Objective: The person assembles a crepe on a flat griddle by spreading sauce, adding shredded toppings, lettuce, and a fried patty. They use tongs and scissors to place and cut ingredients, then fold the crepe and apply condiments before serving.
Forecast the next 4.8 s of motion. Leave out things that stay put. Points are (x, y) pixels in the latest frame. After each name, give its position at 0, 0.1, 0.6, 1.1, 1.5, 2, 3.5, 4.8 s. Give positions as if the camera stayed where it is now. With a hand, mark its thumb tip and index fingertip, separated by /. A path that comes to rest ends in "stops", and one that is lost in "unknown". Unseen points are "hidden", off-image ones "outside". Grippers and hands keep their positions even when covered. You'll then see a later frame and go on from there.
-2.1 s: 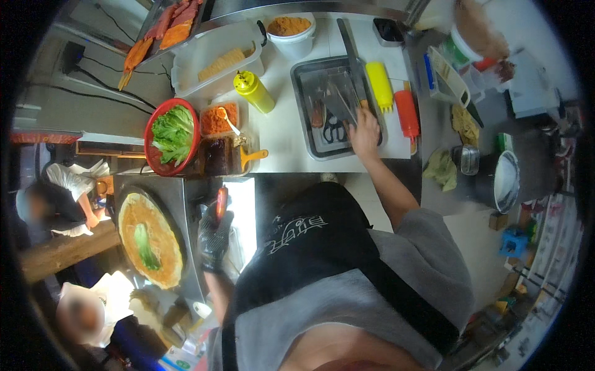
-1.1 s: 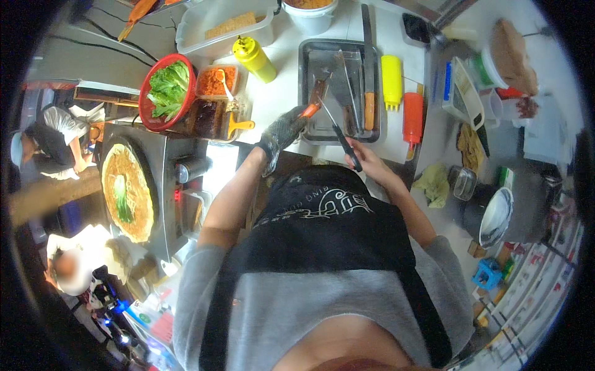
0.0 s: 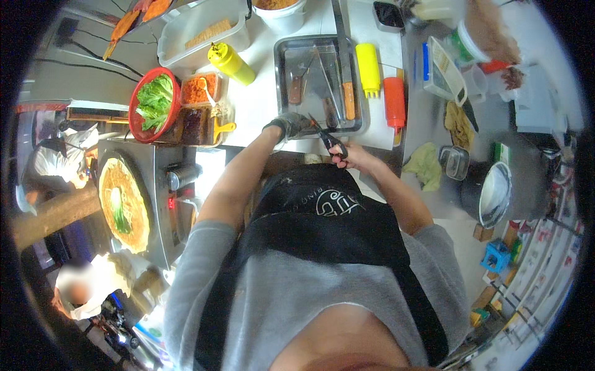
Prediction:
black-handled scissors: (327, 138) (327, 139) (336, 131) (323, 129) (324, 133) (320, 133) (321, 148) (308, 143)
sausage: (311, 122) (312, 123) (284, 108) (283, 109) (284, 111) (284, 115) (273, 102) (264, 95)
orange sausage wrapper: (311, 122) (312, 123) (284, 108) (283, 109) (284, 111) (284, 115) (273, 102) (264, 95)
left hand: (307, 127)/(307, 125) (311, 129)/(307, 129) (285, 100)/(291, 99) (289, 105)/(295, 99) (293, 102)/(294, 103) (297, 108)/(297, 111) (270, 96)/(280, 97) (244, 71)/(253, 62)
right hand: (330, 149)/(334, 154) (330, 152)/(332, 155) (341, 142)/(336, 150) (323, 142)/(319, 137) (320, 140)/(319, 140) (316, 145)/(318, 152) (344, 158)/(324, 161) (326, 166)/(309, 152)

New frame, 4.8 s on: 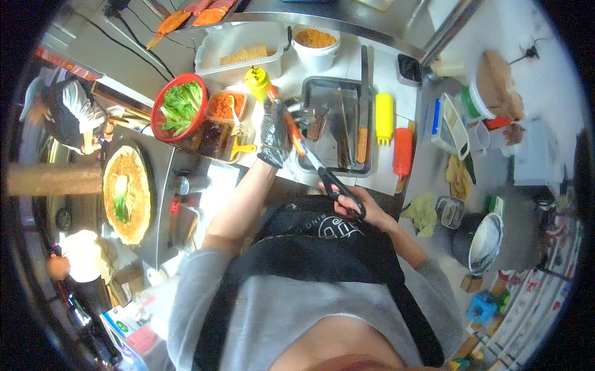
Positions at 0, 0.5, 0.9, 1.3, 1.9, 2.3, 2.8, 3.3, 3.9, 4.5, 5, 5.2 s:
black-handled scissors: (325, 174) (310, 182) (309, 185) (313, 188) (325, 174) (321, 180) (335, 183) (358, 200) (351, 151) (326, 132) (305, 153) (305, 153)
sausage: (290, 125) (291, 140) (291, 147) (294, 151) (296, 149) (293, 146) (295, 127) (300, 159) (290, 123) (274, 146) (274, 151) (277, 150)
orange sausage wrapper: (290, 125) (291, 140) (291, 147) (294, 151) (296, 149) (293, 146) (295, 127) (300, 159) (290, 123) (274, 146) (274, 151) (276, 150)
left hand: (277, 99)/(285, 93) (279, 105)/(283, 96) (276, 114)/(288, 115) (276, 117)/(295, 129) (285, 122)/(297, 118) (286, 110)/(306, 111) (297, 131)/(304, 131) (303, 177)/(307, 155) (293, 136)/(288, 124) (262, 120)/(277, 115) (264, 126)/(276, 118) (274, 130)/(276, 120)
right hand: (337, 198)/(322, 184) (322, 209)/(312, 190) (320, 212)/(311, 193) (317, 211)/(310, 192) (335, 187)/(317, 182) (341, 194)/(318, 187) (369, 187)/(327, 194) (387, 212)/(360, 210) (348, 163)/(357, 163) (327, 145)/(334, 137) (285, 168)/(280, 163) (287, 169)/(283, 162)

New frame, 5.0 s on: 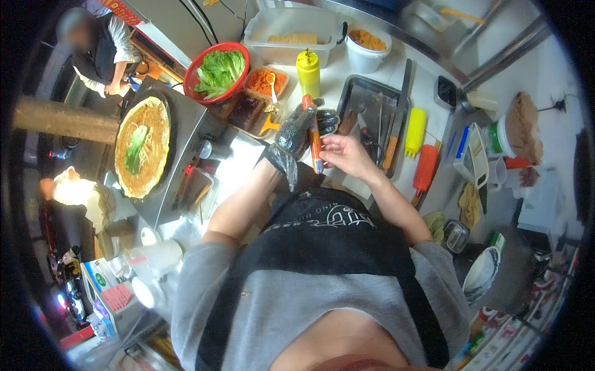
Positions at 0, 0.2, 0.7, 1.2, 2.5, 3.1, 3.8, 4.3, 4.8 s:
metal tongs: (384, 128) (384, 128) (384, 128) (384, 128) (382, 124) (343, 123) (176, 173) (167, 169) (148, 150)
sausage: (313, 134) (315, 135) (320, 128) (323, 132) (288, 141) (230, 142) (153, 186) (140, 178) (135, 165)
orange sausage wrapper: (313, 134) (315, 135) (320, 128) (323, 132) (288, 141) (230, 142) (153, 186) (140, 178) (135, 165)
left hand: (311, 107)/(323, 103) (319, 114)/(320, 106) (327, 139)/(316, 111) (316, 124)/(321, 118) (285, 137)/(284, 129) (220, 140)/(223, 135) (145, 183)/(148, 184) (130, 183)/(134, 173) (127, 167)/(131, 166)
right hand: (320, 153)/(315, 147) (321, 155)/(319, 148) (326, 153)/(329, 147) (339, 145)/(327, 141) (378, 145)/(384, 141) (351, 163)/(359, 144) (199, 177)/(195, 169) (178, 166)/(181, 174) (175, 147)/(162, 133)

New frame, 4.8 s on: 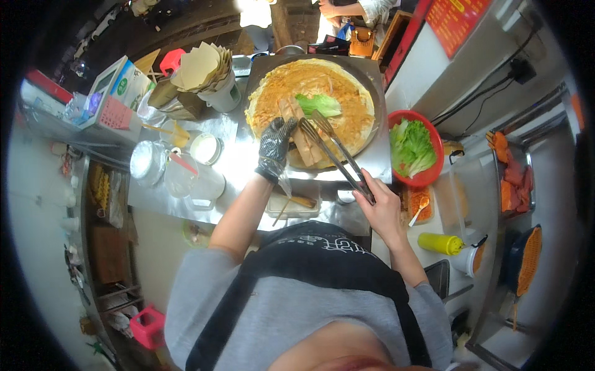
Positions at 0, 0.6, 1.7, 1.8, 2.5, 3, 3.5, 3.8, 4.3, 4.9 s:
metal tongs: (337, 156) (328, 148) (325, 126) (325, 122) (327, 140) (323, 132) (325, 137) (327, 136) (334, 144) (340, 155)
sausage: (301, 130) (303, 130) (306, 112) (307, 109) (299, 106) (299, 103) (294, 96) (296, 95) (293, 101) (295, 97)
orange sausage wrapper: (301, 130) (301, 130) (296, 99) (297, 97) (287, 94) (288, 97) (279, 94) (281, 94) (293, 101) (288, 99)
left hand: (294, 121)/(294, 120) (300, 120)/(301, 118) (305, 106)/(295, 101) (307, 106)/(297, 100) (297, 99)/(290, 96) (298, 100)/(292, 96) (287, 95)/(277, 87) (285, 94)/(277, 87) (293, 99)/(295, 92) (298, 107)/(295, 98)
right hand: (357, 194)/(365, 168) (349, 188)/(356, 163) (340, 171)/(350, 145) (339, 169)/(349, 143) (342, 182)/(354, 156) (338, 173)/(349, 147) (344, 180)/(353, 154) (345, 178)/(354, 153) (358, 182)/(351, 170) (357, 193)/(363, 169)

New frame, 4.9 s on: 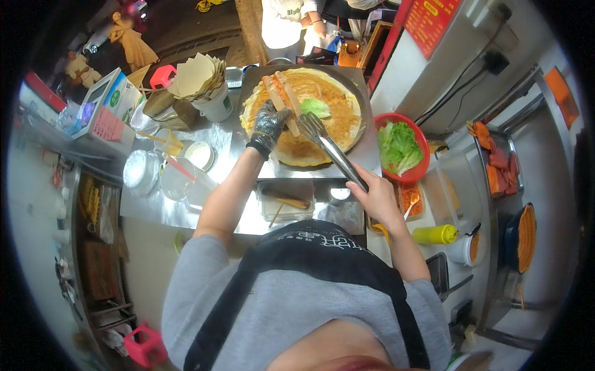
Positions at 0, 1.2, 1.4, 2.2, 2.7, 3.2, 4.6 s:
metal tongs: (332, 150) (335, 147) (331, 140) (338, 145) (337, 146) (332, 139) (319, 129)
sausage: (288, 100) (280, 112) (283, 111) (282, 112) (279, 114) (290, 113) (289, 97)
orange sausage wrapper: (282, 102) (276, 115) (278, 115) (278, 116) (276, 117) (286, 116) (280, 92)
left hand: (291, 109)/(288, 101) (284, 117)/(282, 112) (290, 117)/(287, 112) (287, 117)/(284, 113) (283, 115)/(280, 112) (296, 117)/(293, 113) (294, 111)/(284, 97)
right hand: (350, 184)/(354, 161) (355, 175)/(355, 150) (357, 170)/(355, 146) (360, 173)/(360, 150) (362, 176)/(361, 151) (354, 172)/(356, 147) (335, 164)/(342, 139)

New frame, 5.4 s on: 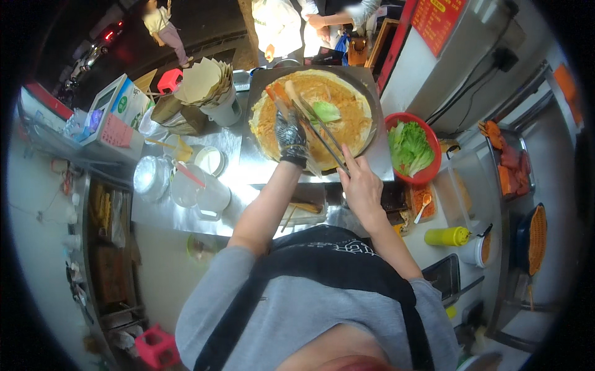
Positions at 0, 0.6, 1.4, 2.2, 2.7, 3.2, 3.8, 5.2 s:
metal tongs: (322, 134) (333, 146) (350, 151) (359, 138) (353, 156) (361, 145) (360, 123) (359, 112)
sausage: (299, 105) (297, 103) (297, 122) (301, 133) (304, 132) (314, 125) (307, 115) (316, 114)
orange sausage wrapper: (284, 102) (285, 111) (294, 131) (298, 140) (297, 145) (291, 140) (262, 132) (324, 173)
left hand: (295, 110)/(291, 103) (291, 108)/(287, 103) (300, 126)/(302, 122) (302, 136)/(303, 130) (301, 143)/(300, 138) (294, 145)/(292, 134) (267, 133)/(264, 124) (328, 163)/(324, 152)
right hand: (342, 172)/(345, 148) (351, 183)/(355, 159) (375, 181)/(372, 158) (379, 166)/(380, 145) (376, 181)/(370, 169) (387, 167)/(379, 156) (385, 139)/(377, 132) (340, 160)/(351, 150)

